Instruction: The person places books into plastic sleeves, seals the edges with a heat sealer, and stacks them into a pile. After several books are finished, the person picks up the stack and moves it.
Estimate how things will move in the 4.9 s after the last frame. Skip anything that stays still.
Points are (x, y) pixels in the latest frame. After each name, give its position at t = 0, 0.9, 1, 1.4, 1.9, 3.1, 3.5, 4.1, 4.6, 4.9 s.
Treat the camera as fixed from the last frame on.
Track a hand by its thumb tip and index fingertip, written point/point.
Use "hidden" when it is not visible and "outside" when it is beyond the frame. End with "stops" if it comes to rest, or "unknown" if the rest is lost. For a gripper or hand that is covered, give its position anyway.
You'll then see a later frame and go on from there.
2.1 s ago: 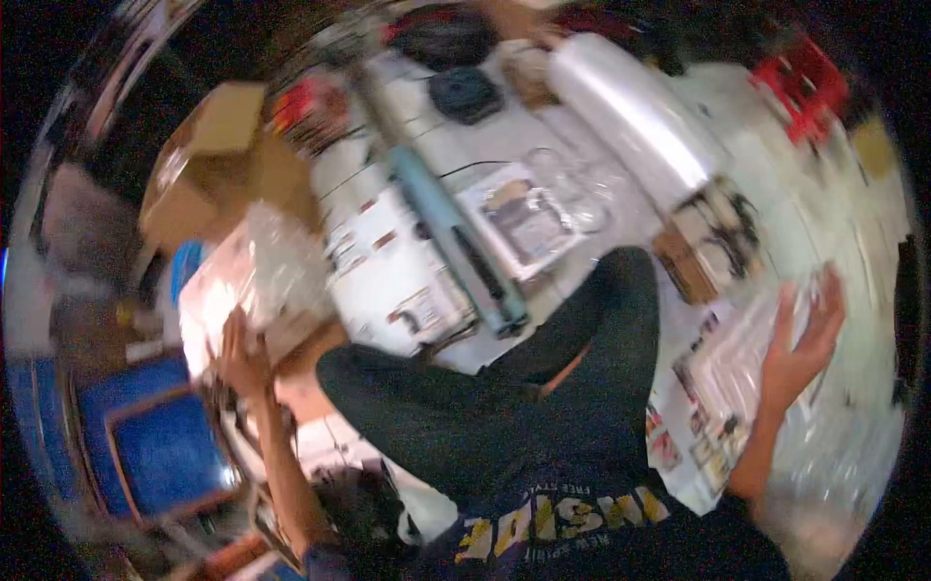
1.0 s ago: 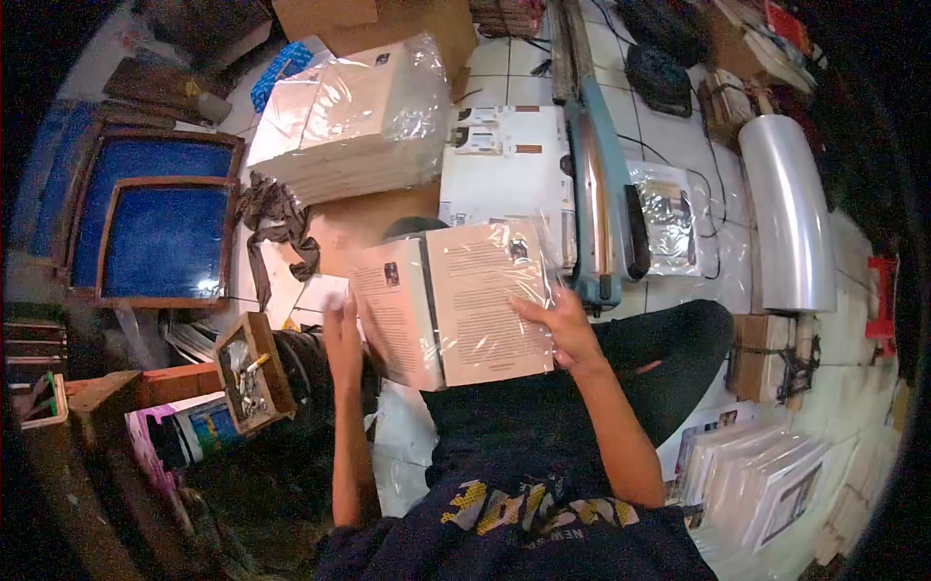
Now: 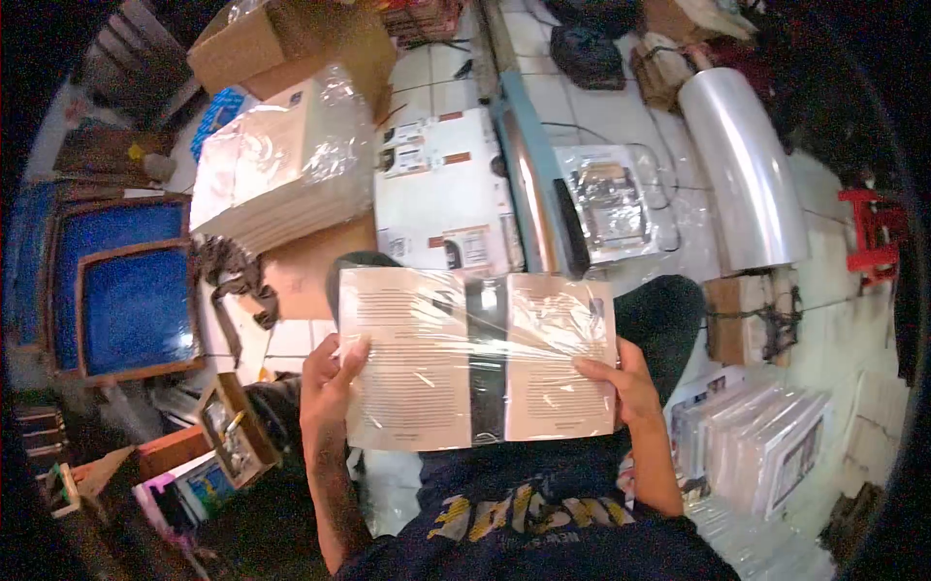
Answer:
plastic-sleeved book with peach back cover: (404, 357) (493, 199) (494, 199) (494, 201) (488, 204) (824, 459) (803, 454) stops
plastic-sleeved book with peach back cover: (560, 359) (604, 188) (598, 189) (598, 189) (598, 189) (598, 189) (598, 189) (596, 195) (703, 281) (680, 364)
left hand: (366, 337)/(368, 334) (454, 180)/(458, 192) (455, 179)/(458, 194) (446, 175)/(457, 196) (461, 173)/(451, 188) (444, 151)/(465, 154) (473, 179)/(486, 184) (586, 386)/(569, 379) (680, 310)/(677, 273) (663, 297)/(656, 288)
right hand: (582, 360)/(581, 335) (618, 177)/(620, 164) (611, 169)/(623, 151) (535, 218)/(577, 179) (535, 226)/(566, 192) (843, 475)/(849, 468) (814, 473)/(828, 499) (645, 227)/(652, 230) (737, 290)/(738, 285) (730, 378)/(730, 371)

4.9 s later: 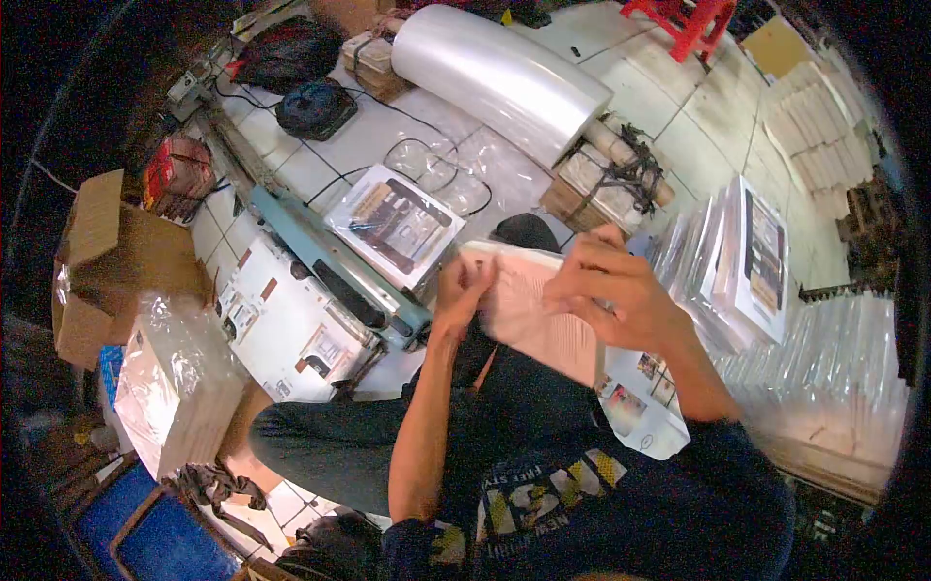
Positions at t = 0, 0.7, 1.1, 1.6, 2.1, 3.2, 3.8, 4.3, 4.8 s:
plastic-sleeved book with peach back cover: (535, 309) (527, 316) (543, 311) (495, 326) (317, 322) (297, 305) (268, 312) (208, 377) (209, 380)
teal heat sealer with hinged arm: (335, 264) (335, 264) (335, 264) (335, 264) (335, 264) (301, 267) (296, 269) (325, 259) (333, 260)
left hand: (487, 260)/(482, 255) (435, 287)/(452, 280) (404, 275)/(407, 255) (472, 347)/(472, 335) (292, 326)/(297, 320) (278, 309)/(285, 307) (245, 319)/(255, 316) (212, 365)/(218, 324) (210, 354)/(232, 303)
right hand: (566, 299)/(559, 294) (593, 305)/(587, 280) (608, 296)/(601, 275) (586, 331)/(572, 321) (394, 294)/(392, 292) (329, 296)/(346, 247) (329, 294)/(340, 253) (370, 253)/(359, 243) (372, 182)/(378, 159)

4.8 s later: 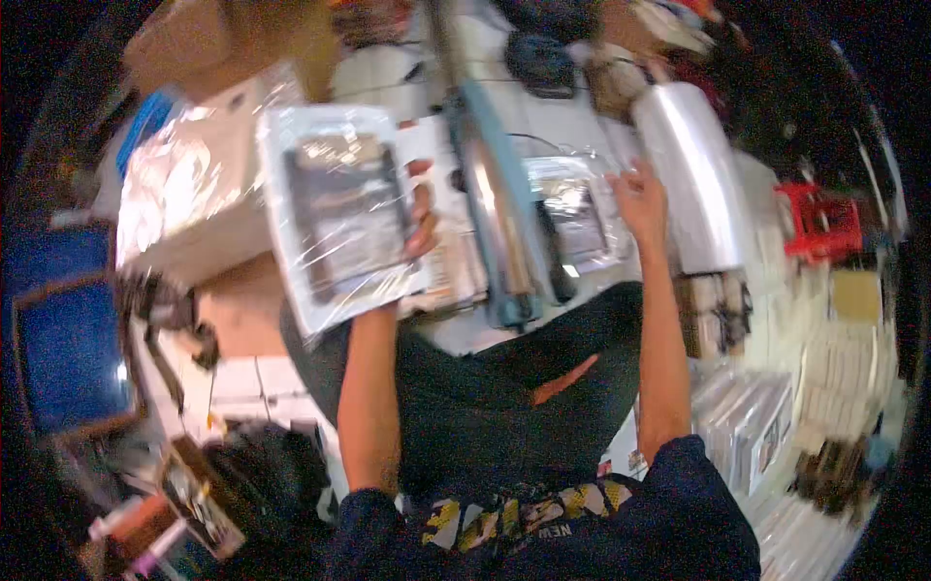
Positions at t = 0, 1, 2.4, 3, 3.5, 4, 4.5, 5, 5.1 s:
plastic-sleeved book with peach back cover: (342, 214) (785, 439) (774, 435) stops
plastic-sleeved book with peach back cover: (150, 189) hidden (153, 221) (313, 404) (322, 393) (326, 409) (441, 225) (444, 217) (445, 217)
plastic-sleeved book with peach back cover: (214, 153) (214, 153) (221, 178) (410, 360) (424, 349) (491, 373) (573, 214) (567, 202) (563, 201)
left hand: (348, 185)/(420, 159) (685, 540)/(702, 513) (203, 265)/(188, 222) (431, 442)/(434, 411) (272, 395)/(285, 369) (288, 400)/(292, 382) (410, 204)/(406, 212) (411, 192)/(412, 213) (410, 192)/(409, 210)
right hand: (597, 179)/(609, 166) (819, 434)/(804, 429) (441, 445)/(426, 420) (468, 336)/(443, 324) (459, 345)/(448, 326) (526, 371)/(514, 351) (603, 210)/(597, 204) (594, 182)/(611, 179) (585, 176)/(611, 160)

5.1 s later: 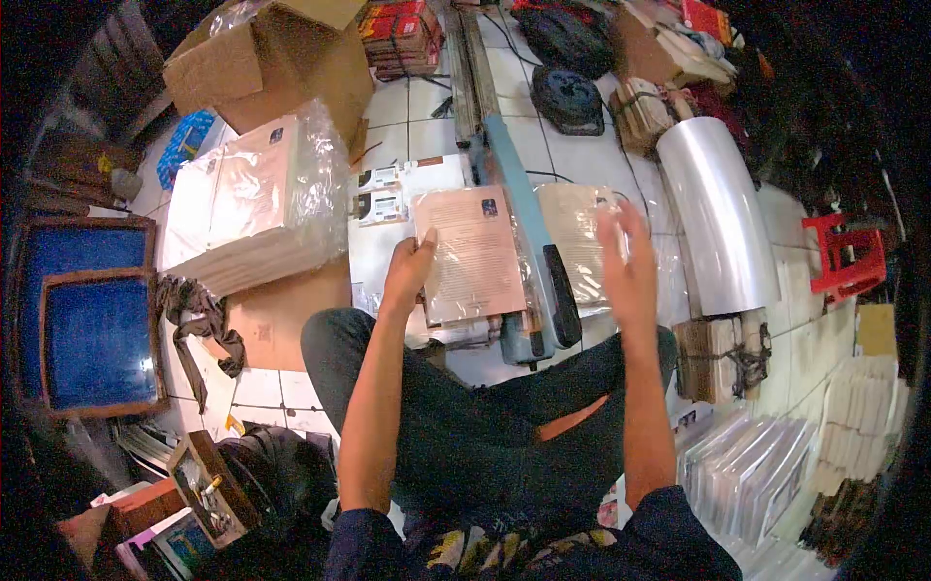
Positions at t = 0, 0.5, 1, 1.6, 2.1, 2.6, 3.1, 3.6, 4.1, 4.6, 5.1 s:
plastic-sleeved book with peach back cover: (468, 253) (468, 256) (455, 249) (529, 382) (813, 488) (795, 484) stops
plastic-sleeved book with peach back cover: (579, 244) (579, 244) (579, 244) (579, 244) (579, 244) (579, 244) (585, 241) (661, 287) (665, 409) (657, 408) (625, 383)
teal heat sealer with hinged arm: (527, 235) (516, 227) (517, 235) (535, 257) stops
left hand: (434, 228)/(434, 245) (431, 226)/(429, 242) (416, 220)/(421, 234) (397, 214)/(432, 220) (404, 215)/(424, 215) (421, 226)/(441, 229) (469, 253)/(468, 275) (633, 446)/(634, 409) (640, 351)/(643, 351) (673, 343)/(666, 338) (605, 386)/(598, 372)
right hand: (596, 220)/(626, 203) (526, 287)/(563, 254) (537, 275)/(569, 245) (630, 381)/(628, 358) (813, 506)/(809, 506) (808, 439)/(823, 435) (620, 269)/(621, 275) (697, 320)/(695, 310) (755, 419)/(760, 403) (688, 430)/(693, 412) (669, 425)/(658, 415)

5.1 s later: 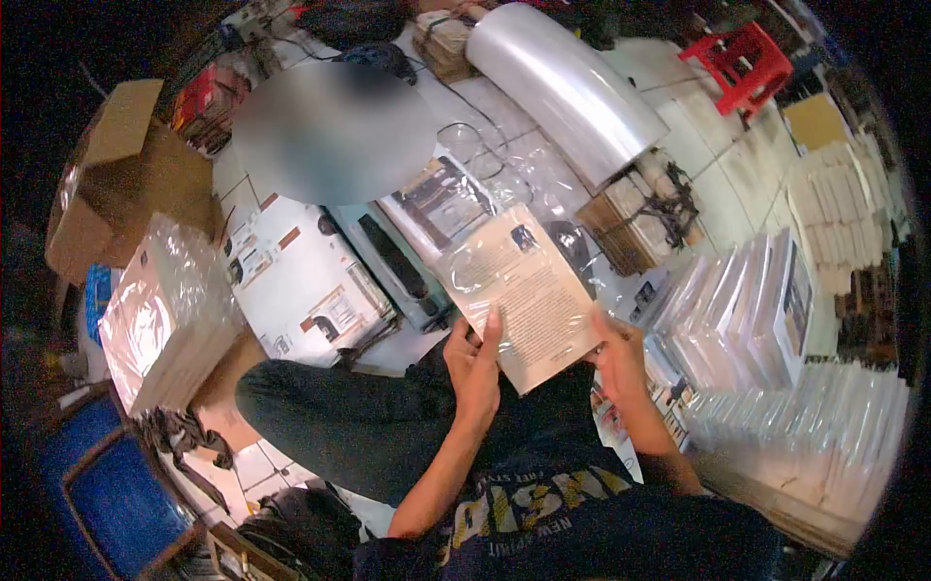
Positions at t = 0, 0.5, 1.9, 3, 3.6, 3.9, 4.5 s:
plastic-sleeved book with peach back cover: (521, 298) (423, 307) (330, 261) (241, 310) (368, 305) (550, 358) (788, 310)
teal heat sealer with hinged arm: (381, 250) (381, 250) (345, 225) (365, 225) stops
left hand: (494, 313)/(489, 301) (390, 307)/(390, 305) (300, 264)/(307, 270) (216, 309)/(243, 248) (442, 347)/(459, 299) (545, 401)/(548, 367) (270, 345)/(260, 319)
right hand: (595, 315)/(583, 310) (500, 297)/(495, 302) (381, 241)/(398, 210) (395, 223)/(383, 244) (535, 317)/(640, 146) (688, 290)/(670, 270) (815, 281)/(820, 272)

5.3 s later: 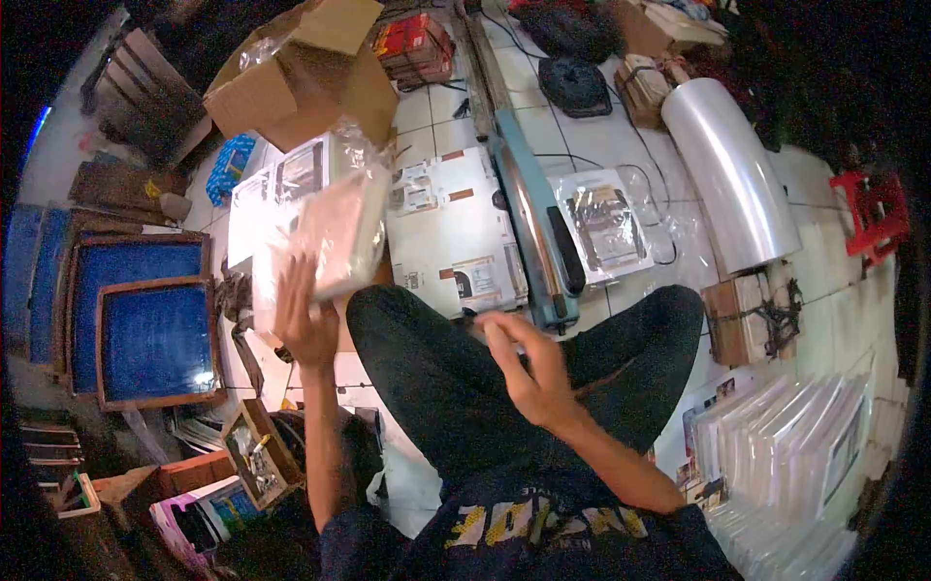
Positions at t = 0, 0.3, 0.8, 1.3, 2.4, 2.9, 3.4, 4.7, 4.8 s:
plastic-sleeved book with peach back cover: (279, 283) (347, 342) (375, 363) (355, 368) (492, 232) (488, 230) (490, 230) (860, 439) (862, 436)
plastic-sleeved book with peach back cover: (335, 235) (428, 329) (467, 334) (493, 349) (602, 211) stops
left hand: (319, 290)/(316, 255) (417, 384)/(418, 361) (340, 361)/(341, 354) (317, 355)/(324, 342) (462, 216)/(463, 227) (464, 209)/(457, 222) (458, 211)/(458, 218) (430, 215)/(445, 212) (434, 215)/(448, 214)
right hand: (488, 337)/(484, 321) (498, 296)/(454, 300) (481, 327)/(478, 309) (522, 345)/(514, 327) (617, 206)/(617, 199) (536, 233)/(568, 201) (547, 240)/(563, 218) (866, 455)/(858, 467) (862, 453)/(852, 469)

